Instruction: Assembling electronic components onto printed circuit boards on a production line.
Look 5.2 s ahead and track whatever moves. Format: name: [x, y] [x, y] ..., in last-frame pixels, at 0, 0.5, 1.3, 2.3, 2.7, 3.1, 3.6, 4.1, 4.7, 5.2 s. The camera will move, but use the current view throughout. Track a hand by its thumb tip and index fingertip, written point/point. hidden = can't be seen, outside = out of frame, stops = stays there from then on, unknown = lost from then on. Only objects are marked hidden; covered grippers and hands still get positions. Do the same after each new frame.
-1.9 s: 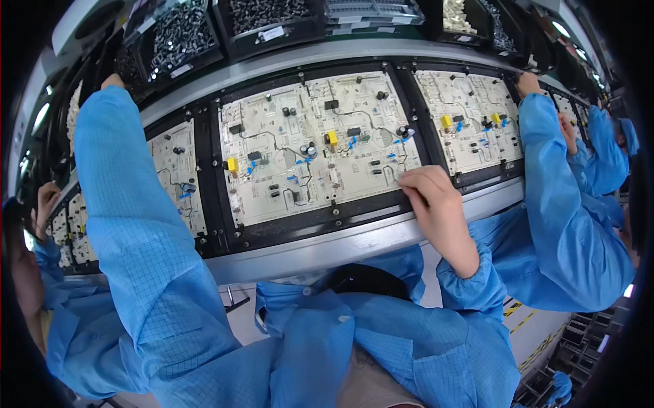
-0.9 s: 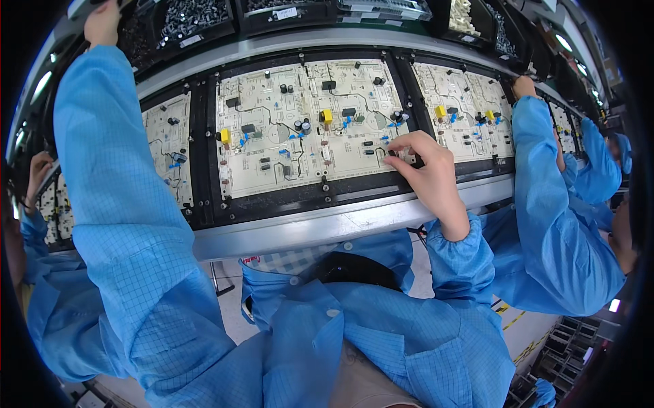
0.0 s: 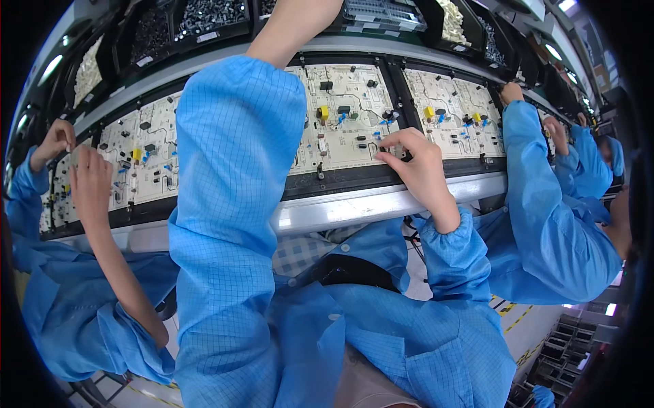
left hand: outside outside [312, 27]/[305, 27] [411, 114]/[410, 106] [408, 117]/[407, 108] [408, 109]/[406, 106] [404, 108]/[403, 105] [403, 111]/[403, 103] outside outside
right hand: [383, 156]/[386, 145] [388, 153]/[387, 145] [340, 2]/[337, 4] [441, 55]/[441, 57] [449, 56]/[448, 63] [449, 56]/[448, 61] [443, 57]/[441, 59] [436, 78]/[438, 74] [443, 89]/[438, 82] [446, 94]/[443, 87]

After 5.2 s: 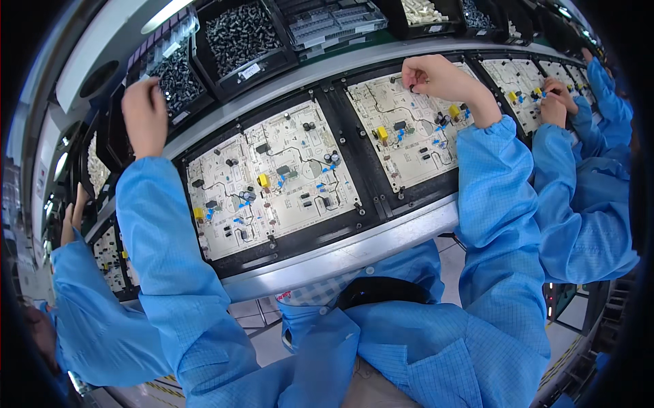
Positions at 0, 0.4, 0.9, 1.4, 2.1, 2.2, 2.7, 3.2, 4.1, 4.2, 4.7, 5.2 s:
black rectangular box component: hidden hidden hidden hidden hidden hidden [367, 56] [368, 101] stops
small black cylindrical capacitor: hidden hidden hidden hidden hidden hidden hidden hidden hidden hidden [409, 139] [429, 159]
left hand: [157, 86]/[151, 78] [190, 85]/[184, 79] [189, 89]/[178, 92] [192, 92]/[180, 97] [188, 74]/[183, 73] [188, 67]/[184, 70] [168, 62]/[167, 69] [174, 47]/[184, 43] [371, 99]/[377, 98] [390, 112]/[396, 106] [412, 148]/[411, 134] [434, 169]/[429, 156]
right hand: [418, 90]/[412, 83] [414, 89]/[408, 83] [394, 54]/[390, 47] [355, 7]/outside [352, 3]/outside [350, 4]/outside [376, 54]/[369, 46] [371, 99]/[362, 93] [377, 76]/[368, 66] [386, 69]/[377, 58] [399, 56]/[393, 47] [401, 56]/[395, 49]

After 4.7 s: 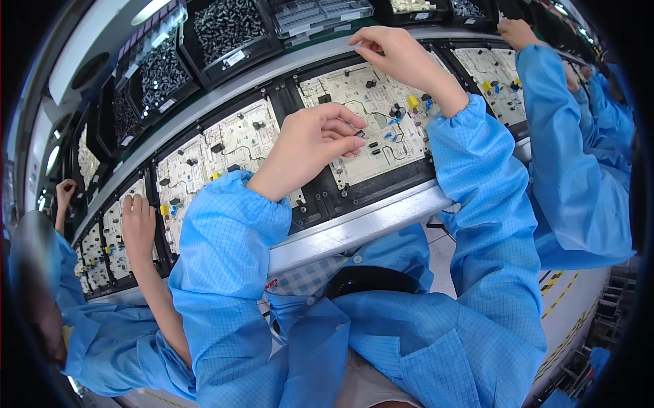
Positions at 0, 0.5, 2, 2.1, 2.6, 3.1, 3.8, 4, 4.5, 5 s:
small black cylindrical capacitor: [360, 134] [386, 154] [385, 157] [387, 156] [390, 156] hidden hidden hidden [388, 152] [388, 152]
left hand: [361, 142]/[363, 128] [391, 166]/[386, 152] [385, 166]/[380, 153] [387, 165]/[381, 152] [391, 164]/[383, 153] [390, 163]/[382, 154] [383, 150]/[382, 149] [390, 149]/[387, 147] [344, 83]/[329, 78] [141, 99]/[142, 95]
right hand: [361, 49]/[355, 41] [362, 49]/[357, 42] outside outside outside outside outside outside [425, 40]/[422, 37] [435, 56]/[432, 49]

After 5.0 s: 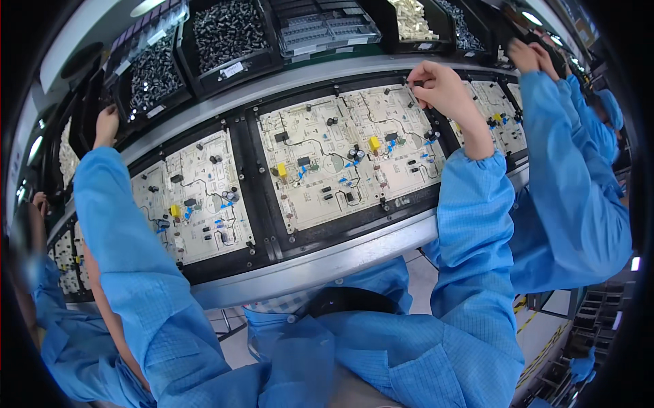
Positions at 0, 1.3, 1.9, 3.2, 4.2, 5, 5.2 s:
black rectangular box component: [418, 84] [368, 111] stops
black cylindrical capacitor: hidden hidden hidden [353, 158] [351, 128] hidden hidden
left hand: [121, 103]/[123, 99] [108, 82]/[112, 80] [329, 149]/[336, 140] [351, 170]/[354, 157] [349, 133]/[351, 123] [355, 144]/[351, 138] [355, 146]/[349, 141]
right hand: [418, 90]/[415, 82] [374, 109]/[367, 103] [343, 72]/[332, 63] [269, 25]/[268, 25] [389, 59]/[384, 51] [395, 58]/[391, 54] [393, 68]/[389, 61]

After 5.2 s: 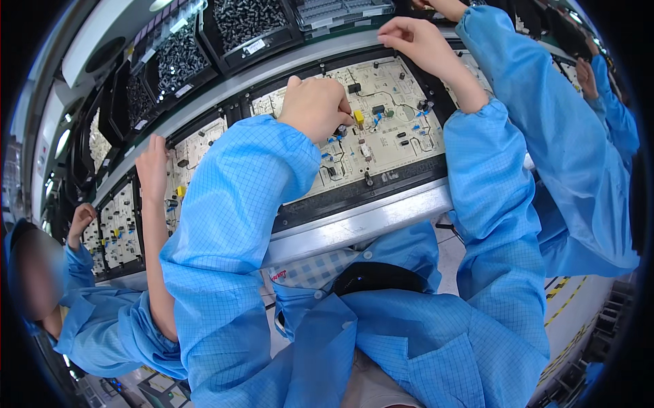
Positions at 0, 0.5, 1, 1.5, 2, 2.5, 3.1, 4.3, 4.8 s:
left hand: [348, 121]/[342, 115] [301, 66]/[298, 55] [136, 84]/[133, 89] [164, 96]/[158, 95] [164, 101]/[162, 96] [158, 88]/[160, 83] [148, 37]/[145, 33] [162, 33]/[152, 31] [160, 32]/[154, 29]
right hand: [382, 39]/[379, 33] [396, 68]/[390, 66] [399, 73]/[394, 69] [407, 77]/[402, 73] [369, 42]/[363, 33] [204, 42]/[203, 42] [201, 23]/[197, 20] [448, 150]/[442, 140] [442, 144]/[435, 133]

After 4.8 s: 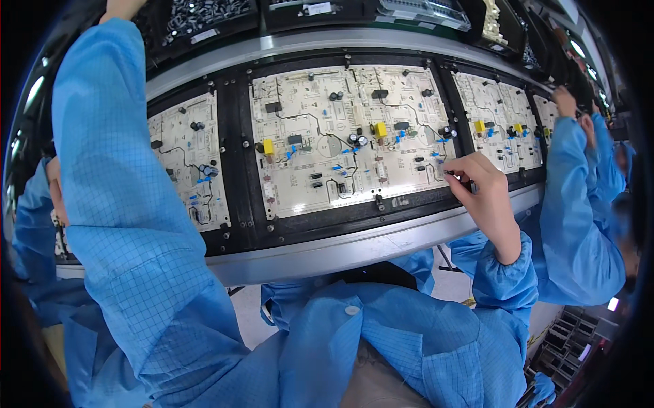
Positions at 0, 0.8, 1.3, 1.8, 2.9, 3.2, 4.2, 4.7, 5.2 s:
small black cylindrical capacitor: [450, 172] [440, 171] [439, 169] [435, 169] hidden hidden hidden hidden hidden
right hand: [453, 177]/[450, 166] [444, 178]/[444, 165] [443, 177]/[443, 164] [443, 176]/[439, 165] [401, 32]/[401, 18] outside outside outside outside

